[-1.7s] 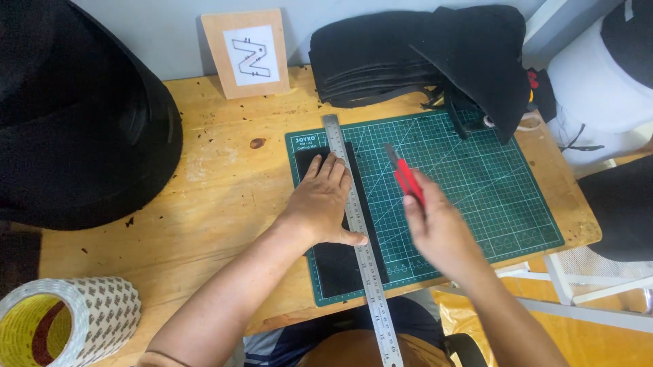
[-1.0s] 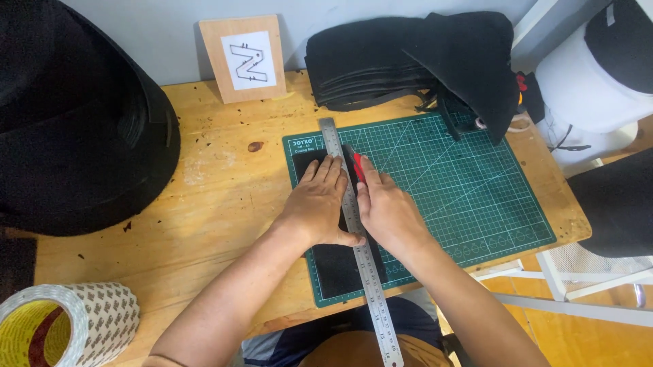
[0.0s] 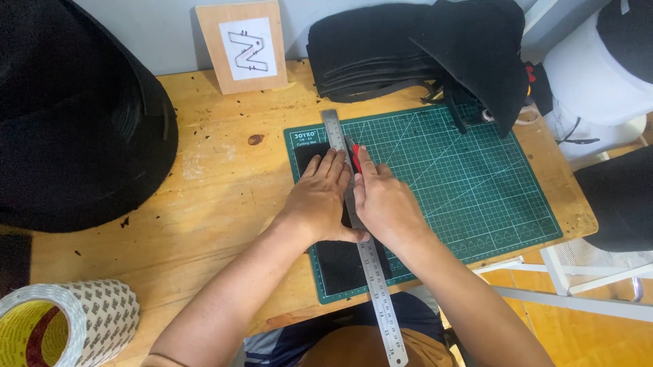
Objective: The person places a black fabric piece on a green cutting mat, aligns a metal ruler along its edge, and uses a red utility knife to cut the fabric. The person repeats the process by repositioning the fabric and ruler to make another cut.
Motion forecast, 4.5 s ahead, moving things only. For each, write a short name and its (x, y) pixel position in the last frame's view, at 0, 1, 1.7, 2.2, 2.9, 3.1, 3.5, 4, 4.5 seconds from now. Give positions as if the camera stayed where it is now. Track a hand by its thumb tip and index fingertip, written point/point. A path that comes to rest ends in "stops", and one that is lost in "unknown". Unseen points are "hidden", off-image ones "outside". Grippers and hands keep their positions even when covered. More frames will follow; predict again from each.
red utility knife: (357, 164) (354, 155) (353, 154) (354, 157) (355, 163) (355, 164) (356, 170) (357, 179) (361, 192)
right hand: (357, 179)/(362, 154) (353, 187)/(357, 156) (353, 193)/(355, 158) (354, 194)/(357, 162) (354, 200)/(360, 167) (354, 201)/(360, 169) (356, 206)/(360, 173) (358, 217)/(362, 182) (357, 230)/(366, 193)

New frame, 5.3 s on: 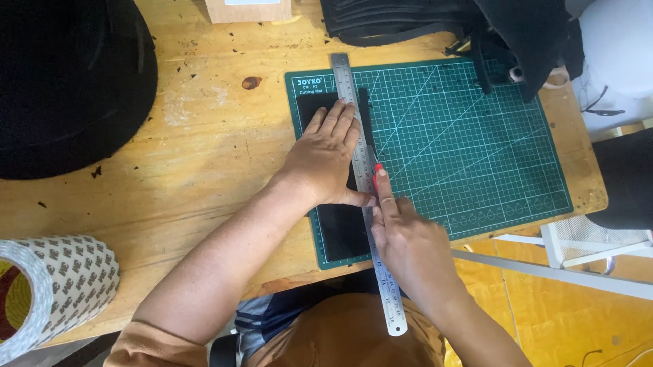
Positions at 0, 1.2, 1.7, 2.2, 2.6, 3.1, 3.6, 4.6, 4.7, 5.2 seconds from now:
red utility knife: (377, 172) (383, 199) (384, 205) stops
left hand: (376, 210)/(356, 125) (373, 206)/(359, 118) (374, 205)/(359, 117) (374, 206)/(358, 117) (374, 205)/(357, 118) (372, 207)/(361, 140) (371, 203)/(370, 162) (375, 242)/(368, 164) stops
right hand: (372, 215)/(382, 171) (380, 240)/(385, 198) (383, 249)/(387, 207) (376, 249)/(389, 206) stops

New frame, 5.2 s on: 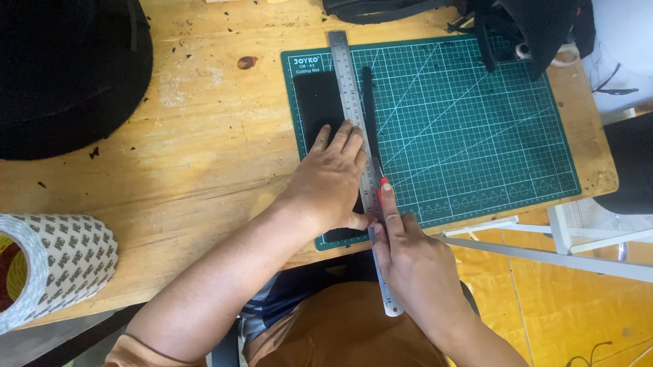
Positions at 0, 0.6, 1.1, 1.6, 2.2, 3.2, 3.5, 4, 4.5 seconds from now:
red utility knife: (383, 185) (385, 193) (387, 203) (391, 218) (395, 237) (402, 266) (407, 279) (525, 121) (525, 111)
left hand: (372, 226)/(366, 143) (374, 227)/(365, 143) (374, 226)/(365, 142) (376, 228)/(366, 141) (375, 226)/(366, 142) (376, 225)/(365, 139) (375, 225)/(366, 138) (379, 223)/(366, 137) (380, 173)/(373, 122)
right hand: (375, 231)/(385, 185) (380, 240)/(388, 193) (382, 253)/(391, 206) (387, 267)/(396, 221) (390, 287)/(397, 242) (394, 316)/(407, 270) (405, 323)/(416, 272) (523, 145)/(536, 114) (500, 138)/(535, 96)

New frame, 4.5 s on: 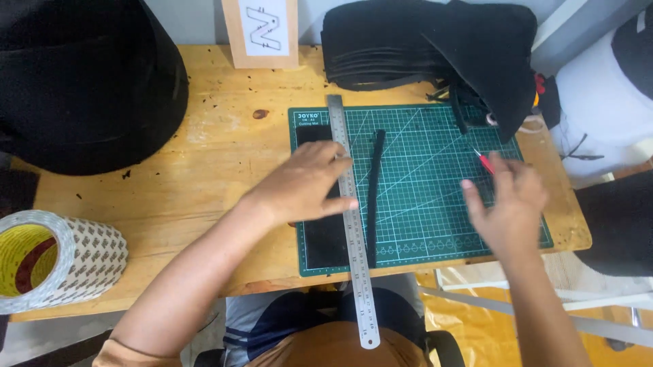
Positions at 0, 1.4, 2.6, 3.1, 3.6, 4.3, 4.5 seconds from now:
red utility knife: (487, 164) (504, 182) stops
metal ruler: (351, 216) (351, 214) (351, 214) (351, 214) (367, 212) (410, 192) (415, 185)
thin black fabric strip: (372, 198) (419, 189) hidden hidden hidden hidden hidden
left hand: (357, 206)/(355, 164) (314, 148)/(304, 126) (315, 149)/(301, 125) (310, 150)/(304, 129) (310, 148)/(307, 127) (316, 136)/(322, 121) (324, 138)/(330, 122)
right hand: (467, 186)/(494, 153) (409, 174)/(409, 165) (427, 265)/(439, 279) (404, 282)/(399, 281) (355, 204)/(347, 185) (377, 168)/(377, 123) (361, 153)/(353, 127)

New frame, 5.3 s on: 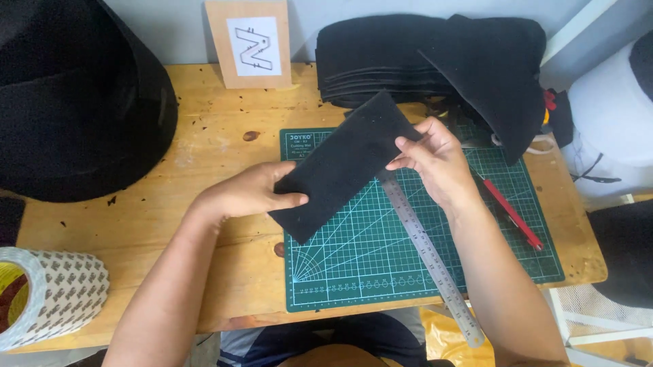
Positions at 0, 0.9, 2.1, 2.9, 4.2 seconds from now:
black rectangular fabric piece: (345, 167) (328, 204) (360, 227) (371, 243) (372, 257)
left hand: (316, 210)/(308, 176) (279, 195)/(276, 186) (301, 226)/(303, 211) (302, 258)/(314, 239) (298, 332)/(295, 281)
right hand: (398, 139)/(403, 134) (409, 216)/(401, 210) (441, 246)/(429, 217) (402, 268)/(391, 238) (312, 281)/(295, 252)

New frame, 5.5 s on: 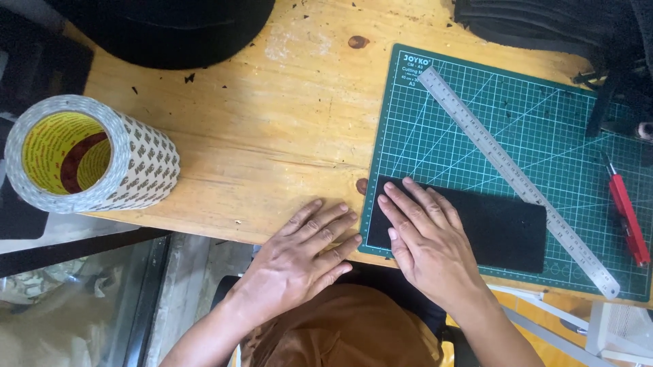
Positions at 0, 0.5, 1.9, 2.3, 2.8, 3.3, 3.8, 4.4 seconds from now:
black rectangular fabric piece: (458, 223) (457, 224) (458, 225) (464, 226) (477, 229) (470, 229) (460, 228) (462, 226)
left hand: (356, 267)/(364, 239) (356, 268)/(364, 240) (373, 259)/(377, 219) (432, 247)/(426, 196) (424, 228)/(411, 183) (383, 223)/(405, 188) (363, 222)/(410, 203) (400, 229)/(413, 204)
right hand: (391, 232)/(380, 196) (390, 233)/(379, 198) (389, 231)/(378, 199) (396, 231)/(388, 200) (392, 234)/(388, 195) (415, 236)/(413, 204) (534, 267)/(527, 247) (522, 282)/(529, 252)

